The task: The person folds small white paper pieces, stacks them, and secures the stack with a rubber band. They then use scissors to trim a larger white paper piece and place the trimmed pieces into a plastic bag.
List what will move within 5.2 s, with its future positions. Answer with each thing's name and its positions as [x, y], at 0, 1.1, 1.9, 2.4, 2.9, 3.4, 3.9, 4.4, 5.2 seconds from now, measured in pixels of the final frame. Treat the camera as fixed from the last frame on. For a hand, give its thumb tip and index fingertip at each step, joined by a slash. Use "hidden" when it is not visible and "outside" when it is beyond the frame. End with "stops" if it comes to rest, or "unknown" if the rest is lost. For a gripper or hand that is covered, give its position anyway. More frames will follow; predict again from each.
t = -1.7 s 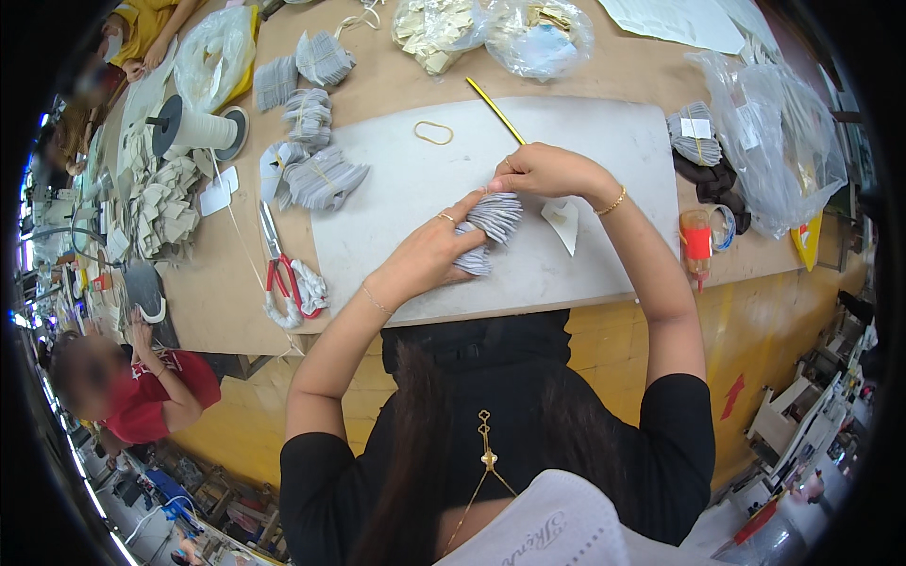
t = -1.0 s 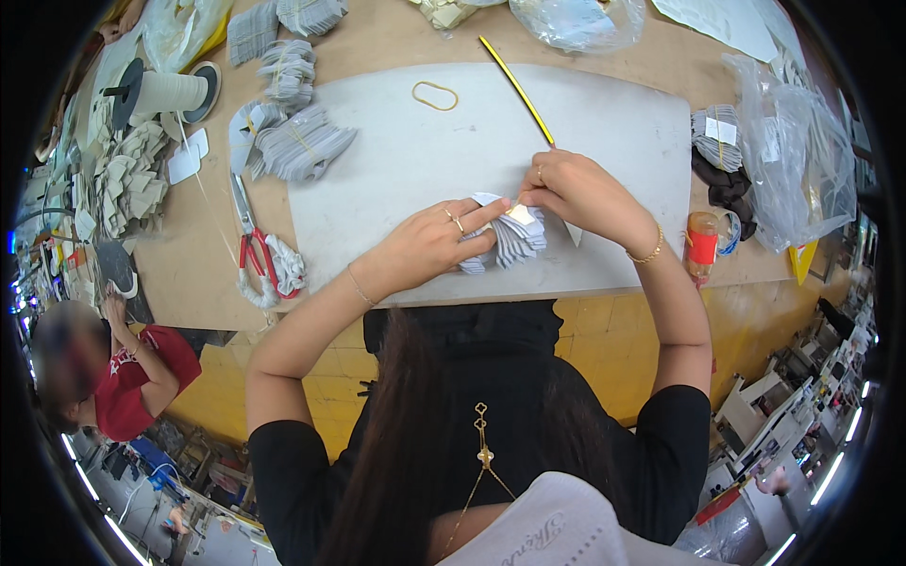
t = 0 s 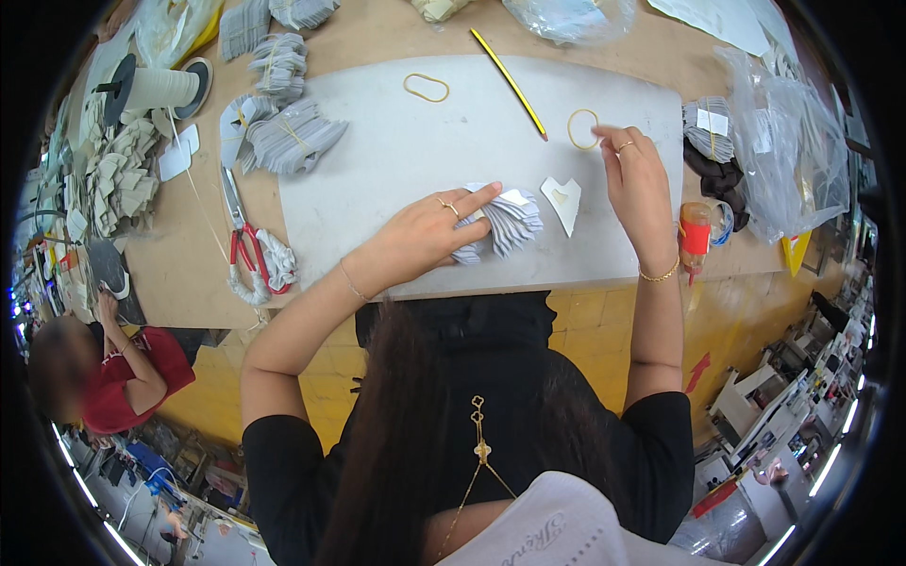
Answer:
stack of grey-white fabric pieces: [503, 222] [498, 190] [492, 192] [503, 184] [500, 180] [513, 171] [487, 182] [479, 182] [466, 192]
single notched white piece: [562, 202] [551, 218] [500, 217] [496, 213] [493, 210] [497, 197] hidden hidden hidden
left hand: [451, 257]/[478, 230] [468, 255]/[483, 209] [472, 250]/[493, 200] [445, 221]/[431, 166] [429, 196]/[390, 144] [415, 181]/[421, 164] [461, 187]/[469, 167] [462, 190]/[446, 158] [461, 190]/[450, 137]
right hand: [598, 169]/[592, 130] [550, 224]/[566, 189] [520, 204]/[514, 165] [527, 207]/[519, 152] [514, 199]/[523, 145] [523, 178]/[537, 142] [501, 185]/[519, 149] [506, 197]/[518, 157] [483, 200]/[485, 178]

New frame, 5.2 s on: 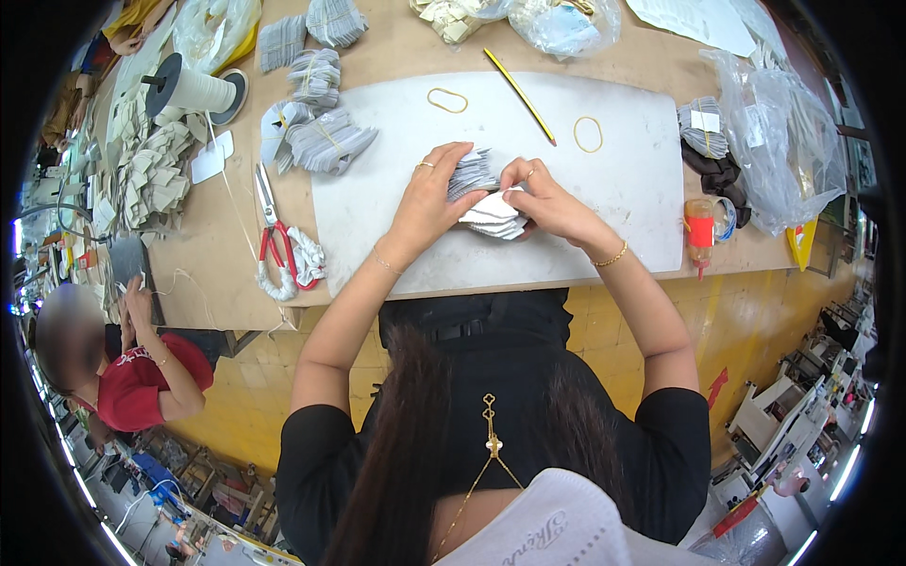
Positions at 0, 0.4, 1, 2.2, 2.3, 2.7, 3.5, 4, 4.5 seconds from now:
left hand: [480, 195]/[469, 145] [484, 195]/[460, 135] [482, 185]/[452, 126] [491, 221]/[465, 134] [490, 222]/[461, 133] [488, 239]/[459, 133] [492, 227]/[460, 132] [495, 226]/[477, 143] [489, 217]/[478, 141]
right hand: [501, 201]/[502, 184] [519, 255]/[496, 194] [507, 240]/[495, 182] [509, 230]/[509, 220] [503, 231]/[504, 219] [502, 225]/[516, 201] [495, 237]/[492, 182] [525, 173]/[526, 137] [602, 119]/[606, 119]

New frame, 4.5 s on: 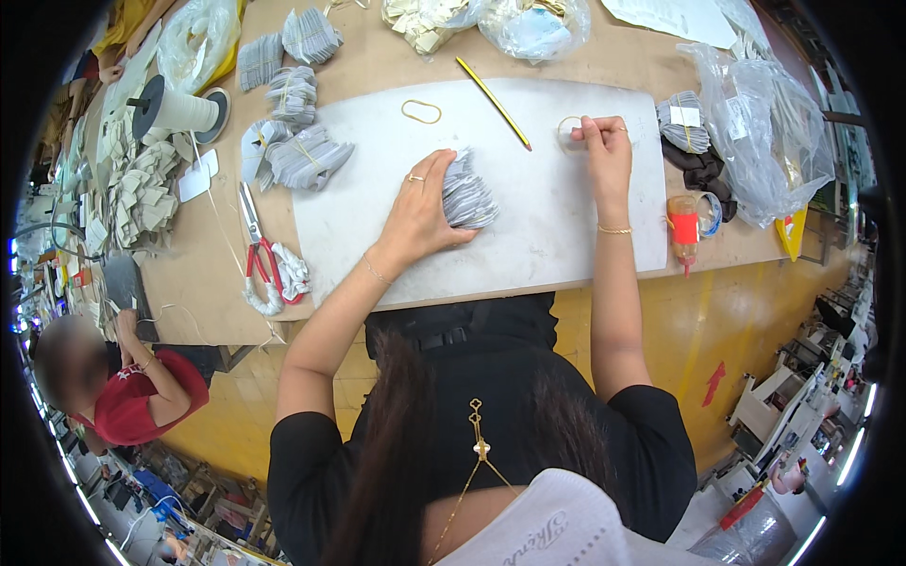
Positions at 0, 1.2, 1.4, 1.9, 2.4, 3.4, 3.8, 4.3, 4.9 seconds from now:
stack of grey-white fabric pieces: [467, 194] [456, 225] [464, 227] [391, 191] [440, 219] [356, 184] [445, 253] [471, 231] [485, 226]
yellow rubber band: [571, 132] [489, 203] [420, 182] [395, 212] [437, 162] [428, 224] [480, 193] [475, 218] [492, 220]
left hand: [468, 226]/[453, 150] [411, 201]/[477, 190] [474, 214]/[491, 202] [311, 206]/[416, 140] [436, 225]/[458, 179] [293, 226]/[357, 135] [459, 319]/[444, 167] [481, 286]/[456, 150] [486, 290]/[474, 171]
right hand: [579, 121]/[583, 120] [474, 253]/[472, 158] [462, 275]/[424, 202] [692, 218]/[652, 162] [454, 268]/[430, 161] [602, 220]/[573, 243] [538, 225]/[508, 106] [484, 311]/[467, 153] [499, 265]/[510, 151]

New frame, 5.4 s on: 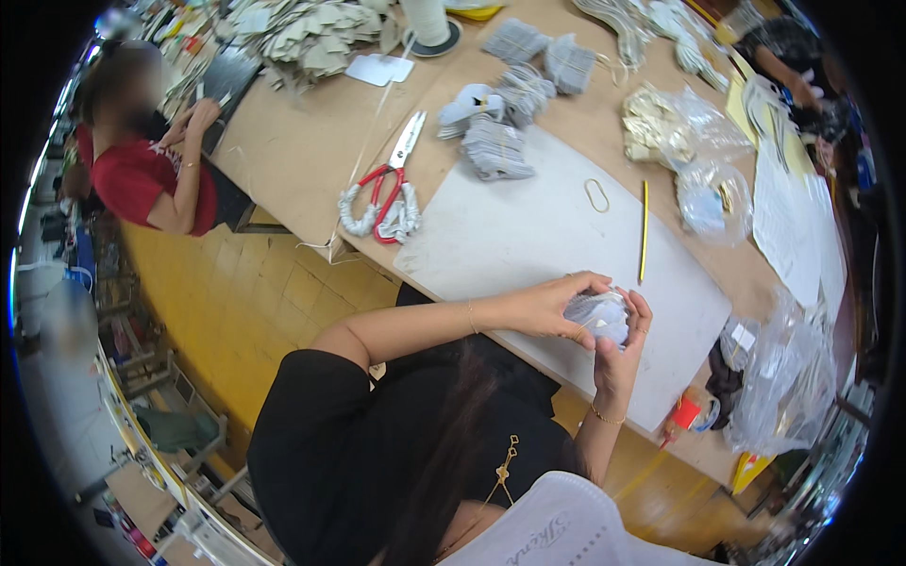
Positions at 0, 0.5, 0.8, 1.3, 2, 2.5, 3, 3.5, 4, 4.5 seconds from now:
stack of grey-white fabric pieces: [599, 316] [686, 336] [688, 333] stops
red-handled scissors: [394, 166] [394, 166] [394, 166] [406, 174] [524, 267] [560, 316] [555, 302] [555, 298] [551, 298] [554, 285]
white paper card: [371, 71] [371, 71] [386, 71] [380, 73] [410, 175] [536, 253] [531, 246] [529, 239] stops
left hand: [586, 352]/[606, 290] [424, 100]/[432, 83] [365, 81]/[378, 53] [369, 92]/[364, 66] [405, 169]/[411, 163] [542, 258]/[542, 246] [538, 253]/[534, 245] [531, 242]/[531, 228] [512, 233]/[518, 211] [518, 233]/[526, 215]
right hand: [598, 338]/[629, 290] [664, 339]/[708, 303] [648, 292]/[672, 248] [372, 239]/[374, 213] [513, 315]/[532, 278] [539, 384]/[554, 320] [533, 355]/[549, 314] [527, 327]/[555, 325] [527, 313]/[551, 320] [540, 301]/[550, 306]

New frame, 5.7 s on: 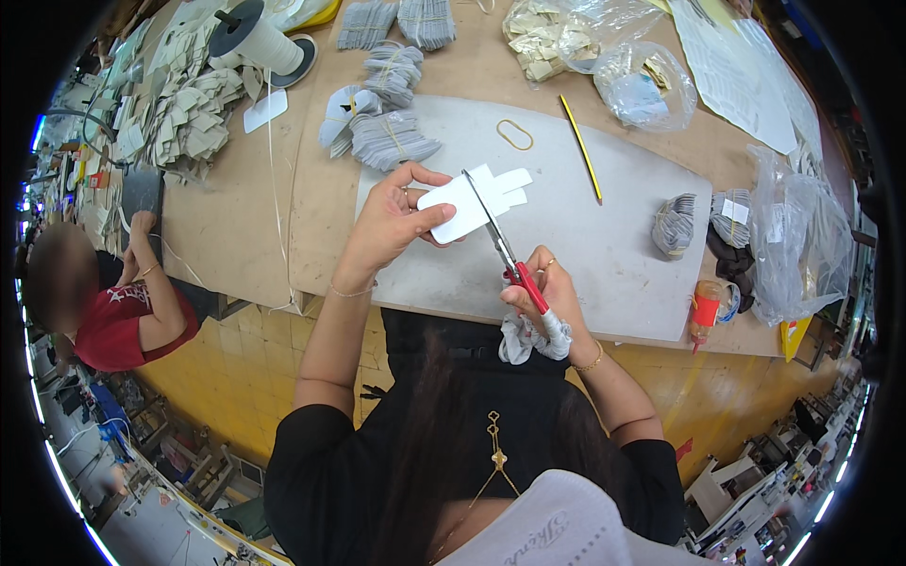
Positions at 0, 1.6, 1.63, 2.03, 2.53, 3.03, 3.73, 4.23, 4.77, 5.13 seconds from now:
red-handled scissors: [511, 263] [508, 265] [508, 265] [509, 255] [510, 260] [507, 248] [560, 196] [296, 199] [315, 183] [315, 183]
white paper card: [456, 209] [468, 201] [468, 201] [467, 195] [468, 196] [482, 213] [508, 199] [518, 200] [515, 165] [513, 143]
left hand: [454, 208]/[449, 185] [469, 202]/[468, 171] [469, 201]/[469, 169] [462, 196]/[464, 163] [461, 193]/[456, 173] [478, 210]/[473, 196] [490, 184]/[492, 154] [503, 188]/[502, 171] [511, 226]/[528, 194] [512, 165]/[523, 142]
right hand: [498, 295]/[525, 279] [499, 316]/[512, 272] [499, 314]/[512, 270] [500, 305]/[513, 262] [489, 300]/[523, 272] [494, 267]/[517, 268] [549, 239]/[583, 202] [312, 226]/[312, 199] [447, 159]/[459, 146] [573, 173]/[584, 174]

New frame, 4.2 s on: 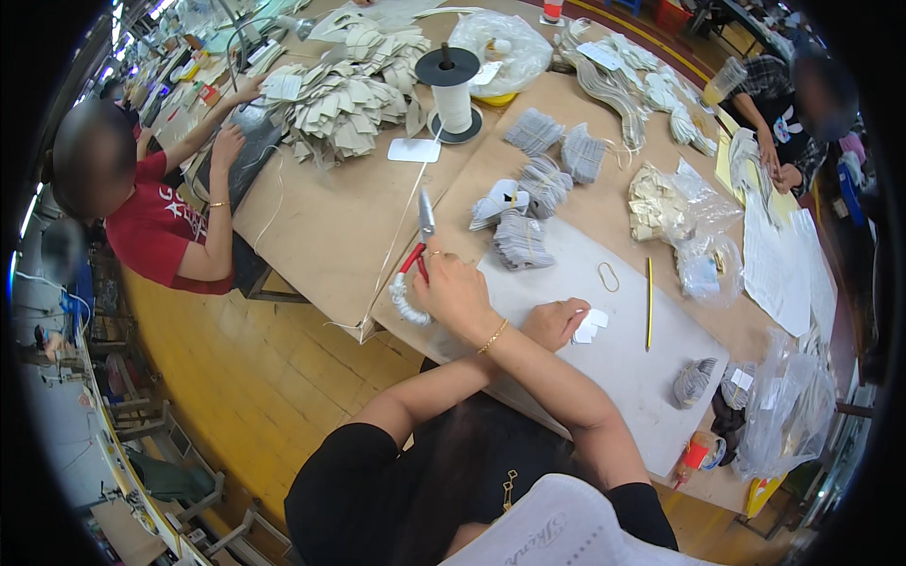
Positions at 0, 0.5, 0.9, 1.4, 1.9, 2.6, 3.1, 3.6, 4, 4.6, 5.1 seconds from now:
red-handled scissors: [423, 243] [443, 239] stops
white paper card: [587, 327] [595, 299] [599, 281] [586, 267] [589, 270] stops
yellow and black pencil: [650, 303] [650, 303] [640, 300] [669, 394] [639, 393] [647, 394] [650, 397] [657, 367] [646, 353] stops
small white paper slip: hidden hidden hidden hidden hidden [592, 259] [615, 265] stops
left hand: [579, 314]/[585, 300] [572, 345]/[597, 324] [590, 298]/[606, 283] [576, 286]/[582, 259] [578, 275]/[583, 266] [583, 268]/[577, 263] [584, 275]/[595, 270] [576, 382]/[593, 368] stops
right hand: [423, 273]/[435, 251] [560, 276]/[571, 269] [630, 320]/[638, 322] [651, 344]/[655, 352] [635, 341]/[638, 348] [643, 341]/[646, 338] [652, 342]/[650, 343] [619, 337]/[624, 360] [607, 338]/[617, 355] stops

